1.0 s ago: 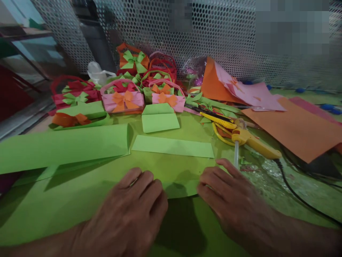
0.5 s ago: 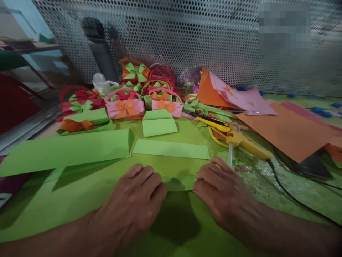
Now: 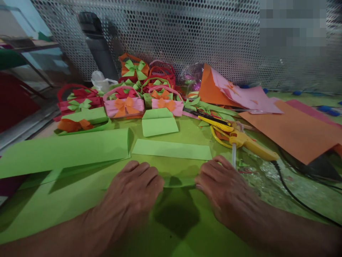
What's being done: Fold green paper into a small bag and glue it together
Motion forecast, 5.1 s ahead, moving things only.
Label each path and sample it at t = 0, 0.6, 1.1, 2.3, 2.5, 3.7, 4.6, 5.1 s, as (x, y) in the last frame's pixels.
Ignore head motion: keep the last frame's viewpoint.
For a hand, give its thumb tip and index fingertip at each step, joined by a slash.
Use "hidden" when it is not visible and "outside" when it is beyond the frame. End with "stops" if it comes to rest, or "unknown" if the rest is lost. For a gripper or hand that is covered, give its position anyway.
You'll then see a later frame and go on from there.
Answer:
left hand: (157, 180)/(155, 194) (159, 176)/(152, 186) (154, 173)/(152, 187) unknown
right hand: (208, 185)/(204, 196) (200, 177)/(204, 189) (204, 174)/(208, 187) (209, 177)/(211, 188) (206, 176)/(210, 187) (224, 192)/(209, 186) (198, 178)/(192, 184) (193, 178)/(191, 180)

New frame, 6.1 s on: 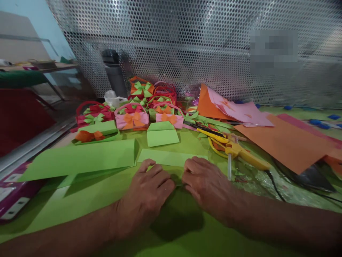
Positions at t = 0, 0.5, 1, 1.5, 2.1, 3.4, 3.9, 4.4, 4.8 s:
green paper strip: (178, 183) (169, 186) (167, 185) (168, 185) (165, 185) (161, 184) (172, 184) (176, 182) (177, 180)
left hand: (172, 182)/(172, 191) (154, 184)/(152, 195) (148, 184)/(143, 195) (145, 181)/(136, 191) (142, 182)/(135, 191) (133, 179)/(130, 190) (170, 237)/(176, 189) (172, 254)/(171, 190) outside/(166, 185)
right hand: (189, 182)/(190, 189) (189, 188)/(194, 198) (187, 183)/(191, 193) (190, 180)/(191, 189) (190, 179)/(190, 188) (184, 191)/(166, 184) (184, 191)/(174, 189) (196, 178)/(183, 175) (195, 179)/(188, 183)

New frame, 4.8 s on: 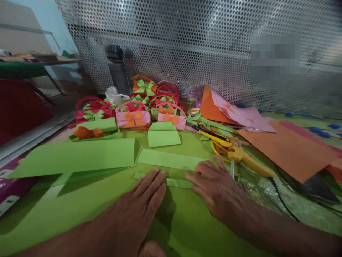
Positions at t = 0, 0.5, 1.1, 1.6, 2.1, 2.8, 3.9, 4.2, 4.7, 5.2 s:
green paper strip: (177, 183) (175, 183) (174, 182) (170, 182) (174, 183) (175, 184) (177, 184) (179, 186) (180, 184) (185, 187)
left hand: outside/(166, 188) outside/(169, 190) outside/(169, 188) outside/(169, 189) outside/(170, 191) outside/(170, 190) outside/(174, 189) outside/(176, 184) (171, 198)/(167, 193) (181, 186)/(169, 183)
right hand: (196, 183)/(189, 187) (188, 188)/(188, 186) (186, 187)/(183, 182) (178, 182)/(182, 184) (188, 181)/(193, 190) (187, 184)/(193, 188) (190, 191)/(185, 187) (190, 197)/(186, 192) (190, 201)/(188, 198) (197, 205)/(195, 209)

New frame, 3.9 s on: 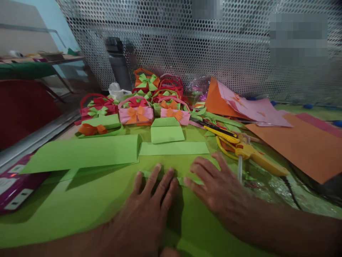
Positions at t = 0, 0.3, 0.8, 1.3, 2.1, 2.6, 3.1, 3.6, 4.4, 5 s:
green paper strip: (181, 181) (183, 183) (183, 181) (188, 184) (184, 183) (177, 178) (178, 178) (188, 187) (179, 184) (181, 184)
left hand: outside/(177, 186) outside/(180, 181) (174, 194)/(170, 189) (185, 183)/(172, 180) (170, 175)/(157, 172) (153, 164)/(144, 165) (151, 159)/(147, 159) (183, 187)/(171, 189) (163, 163)/(146, 166) (154, 164)/(139, 169)
right hand: (194, 188)/(188, 184) (194, 194)/(189, 189) (193, 198)/(192, 195) (201, 202)/(199, 206) (201, 203)/(197, 203) (197, 202)/(196, 199) (197, 200)/(195, 197) (200, 199)/(195, 201) (200, 200)/(195, 198) (201, 201)/(195, 197)

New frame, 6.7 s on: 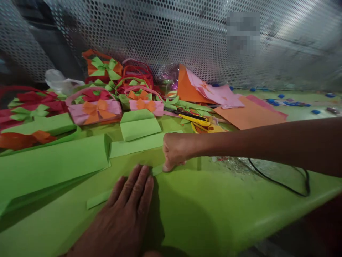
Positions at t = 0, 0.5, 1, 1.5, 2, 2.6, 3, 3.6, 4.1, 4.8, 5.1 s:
green paper strip: (156, 171) (156, 170) (152, 175) (155, 171) (159, 168) (151, 121) stops
green paper strip: (148, 143) (148, 143) (148, 143) (148, 143) (148, 143) (148, 143) (149, 143) (159, 178) (158, 183) stops
left hand: outside/(158, 179) (161, 255)/(156, 183) outside/(157, 181) (159, 246)/(156, 184) (163, 229)/(159, 176) (155, 209)/(155, 173) (155, 212)/(154, 175) (143, 189)/(148, 196) (141, 196)/(144, 199) (146, 195)/(150, 201) (146, 190)/(146, 202)
right hand: (166, 171)/(175, 167) (190, 158)/(194, 155) (159, 165)/(163, 165) (179, 158)/(185, 157) (186, 170)/(181, 170) (169, 125)/(168, 119) (169, 149)/(170, 152) (179, 194)/(181, 193) (185, 183)/(189, 192) (182, 182)/(184, 188) (182, 181)/(188, 190)

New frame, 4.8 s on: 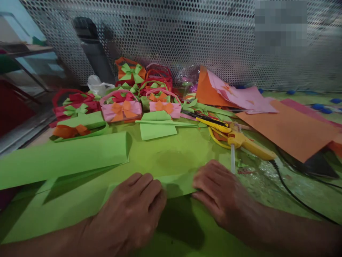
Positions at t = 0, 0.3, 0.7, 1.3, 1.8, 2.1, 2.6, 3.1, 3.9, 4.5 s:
left hand: (158, 196)/(161, 202) (159, 191)/(157, 202) (157, 183)/(152, 198) (154, 190)/(148, 200) (156, 184)/(148, 198) (153, 184)/(147, 198) (149, 182)/(145, 197) (151, 181)/(147, 198) (154, 187)/(182, 186) (153, 189)/(180, 185)
right hand: (195, 190)/(196, 196) (195, 189)/(201, 199) (198, 182)/(200, 194) (200, 183)/(200, 194) (196, 180)/(201, 190) (197, 180)/(202, 190) (195, 181)/(201, 188) (194, 181)/(202, 189) (201, 180)/(205, 188) (207, 175)/(208, 183)

